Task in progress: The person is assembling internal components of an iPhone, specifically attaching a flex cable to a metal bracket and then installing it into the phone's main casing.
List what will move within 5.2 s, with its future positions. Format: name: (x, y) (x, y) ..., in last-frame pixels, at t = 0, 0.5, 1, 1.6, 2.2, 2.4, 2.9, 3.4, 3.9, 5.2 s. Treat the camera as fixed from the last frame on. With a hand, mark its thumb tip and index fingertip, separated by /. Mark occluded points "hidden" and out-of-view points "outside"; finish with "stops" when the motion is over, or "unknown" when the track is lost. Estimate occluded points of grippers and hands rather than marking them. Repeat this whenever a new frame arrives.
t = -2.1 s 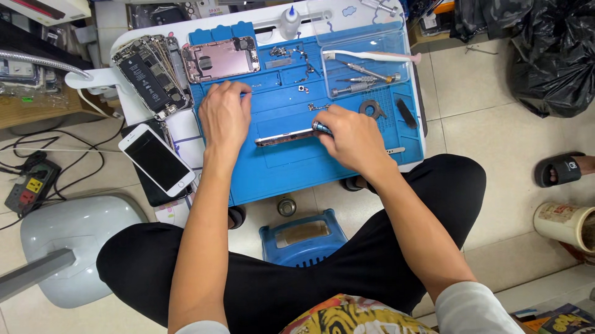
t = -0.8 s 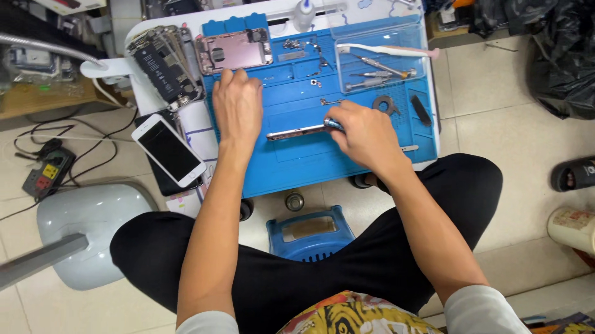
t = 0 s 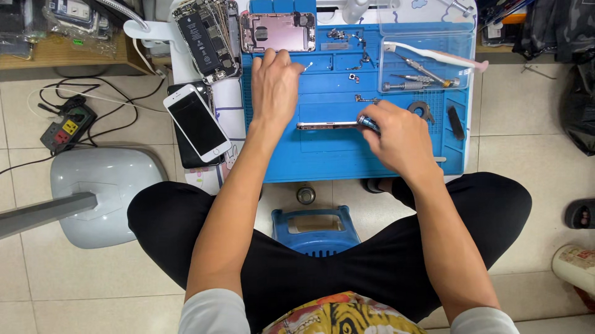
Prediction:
left hand: (289, 71)/(301, 66) (282, 78)/(296, 68) (280, 80)/(296, 67) (285, 76)/(296, 68) (295, 76)/(290, 66) (297, 75)/(289, 60) (288, 72)/(299, 74) (284, 73)/(294, 68) (298, 76)/(291, 70) (303, 75)/(300, 68)

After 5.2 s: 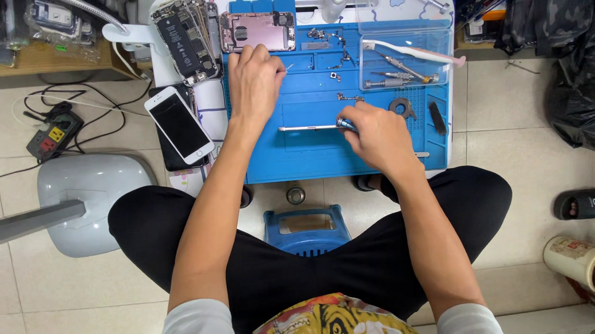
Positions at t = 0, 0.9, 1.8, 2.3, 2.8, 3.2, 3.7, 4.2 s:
rose gold iPhone casing: (317, 128) (321, 121) (310, 118) (310, 117) (316, 113) stops
blue precision screwdriver: (347, 124) (342, 118) (319, 132) (323, 132) (326, 130) stops
left hand: (284, 74)/(281, 67) (308, 129)/(302, 132) (305, 133)/(302, 135) (307, 133)/(303, 134) (307, 135)/(308, 132) (309, 128)/(309, 128) (307, 128)/(307, 130) (307, 129)/(305, 131)
right hand: (346, 130)/(343, 122) (347, 125)/(340, 108) (321, 136)/(320, 131) (319, 135)/(320, 134) (321, 133)/(324, 133) (322, 132)/(325, 131) stops

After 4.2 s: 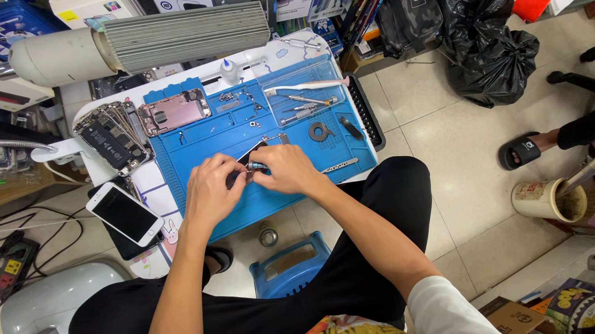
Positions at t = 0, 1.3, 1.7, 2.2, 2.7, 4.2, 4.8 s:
rose gold iPhone casing: (244, 159) (236, 170) (239, 166) (240, 162) (243, 165) (239, 162) (287, 162)
blue precision screwdriver: (258, 166) (264, 163) (267, 158) (262, 168) (266, 164) (256, 179) outside
left hand: (244, 174)/(243, 176) (223, 171)/(230, 171) (229, 171)/(231, 171) (237, 177)/(235, 178) (240, 173)/(235, 178) (237, 174)/(236, 175) (271, 160)/(278, 164)
right hand: (255, 169)/(256, 170) (254, 168)/(250, 169) (252, 173)/(249, 172) (251, 173)/(247, 173) (249, 174)/(246, 175) (250, 174)/(247, 172) outside

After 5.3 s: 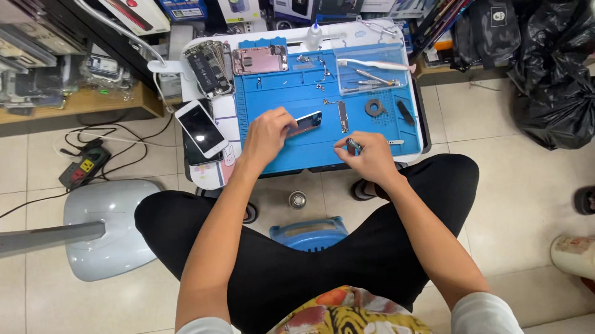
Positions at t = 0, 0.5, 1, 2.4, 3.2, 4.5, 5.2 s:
blue precision screwdriver: (353, 146) (345, 137) (327, 135) (310, 130) (307, 134) (347, 113) (340, 108)
left hand: (287, 127)/(291, 130) (292, 122)/(298, 128) (292, 120)/(294, 126) (293, 124)/(296, 124) (293, 123)/(295, 123) (294, 129)/(302, 114) (295, 125)/(301, 118)
right hand: (340, 149)/(337, 148) (332, 142)/(331, 139) (323, 139)/(324, 138) (310, 133)/(309, 129) (311, 137)/(305, 129) (340, 97)/(332, 111) (335, 91)/(333, 115)

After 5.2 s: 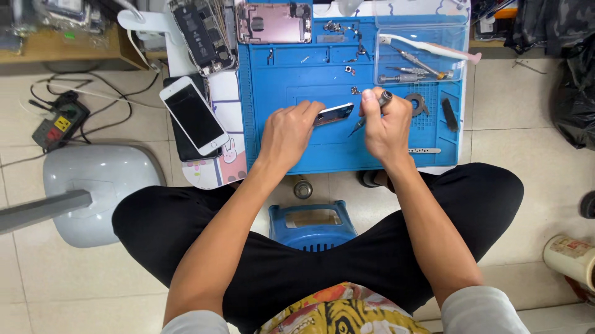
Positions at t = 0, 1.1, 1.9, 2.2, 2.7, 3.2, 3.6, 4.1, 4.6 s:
rose gold iPhone casing: (326, 117) (335, 122) (327, 125) (330, 128) stops
blue precision screwdriver: (372, 111) (377, 126) (371, 126) stops
left hand: (309, 119)/(318, 112) (313, 125)/(325, 115) (312, 54)/(313, 54) (318, 47)/(319, 50) (319, 41)/(320, 47) (321, 43)/(320, 42) (313, 43)/(314, 50) (306, 41)/(309, 45) (309, 39)/(312, 45)
right hand: (369, 89)/(361, 118) (365, 124)/(359, 115) (364, 124)/(356, 117) (364, 128)/(358, 119) stops

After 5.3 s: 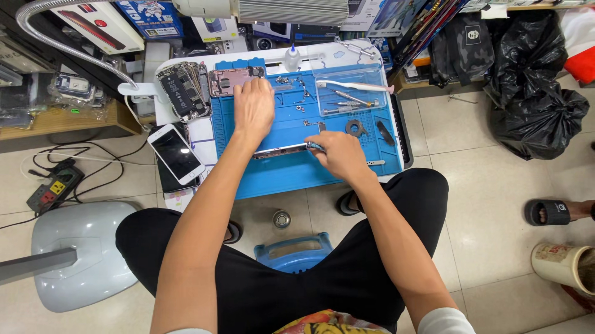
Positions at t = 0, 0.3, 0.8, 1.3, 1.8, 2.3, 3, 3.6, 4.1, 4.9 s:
blue precision screwdriver: (315, 147) (316, 147) (315, 148) (318, 144) (320, 115) (317, 126) (311, 128) (314, 128) (315, 128) (319, 127)
left hand: (271, 90)/(266, 93) (261, 109)/(262, 118) (271, 125)/(273, 133) (273, 126)/(275, 132) (273, 123)/(276, 129) (271, 122)/(276, 128) (273, 126)/(278, 130) (275, 127)/(279, 130) (283, 133)/(280, 129) (282, 131)/(285, 127)
right hand: (312, 147)/(306, 140) (311, 149)/(305, 142) (310, 149)/(304, 142) (307, 146)/(304, 136) (334, 99)/(307, 111) (299, 123)/(295, 124) (292, 125)/(288, 125) (297, 125)/(292, 126) (300, 124)/(295, 125) (303, 123)/(298, 126)

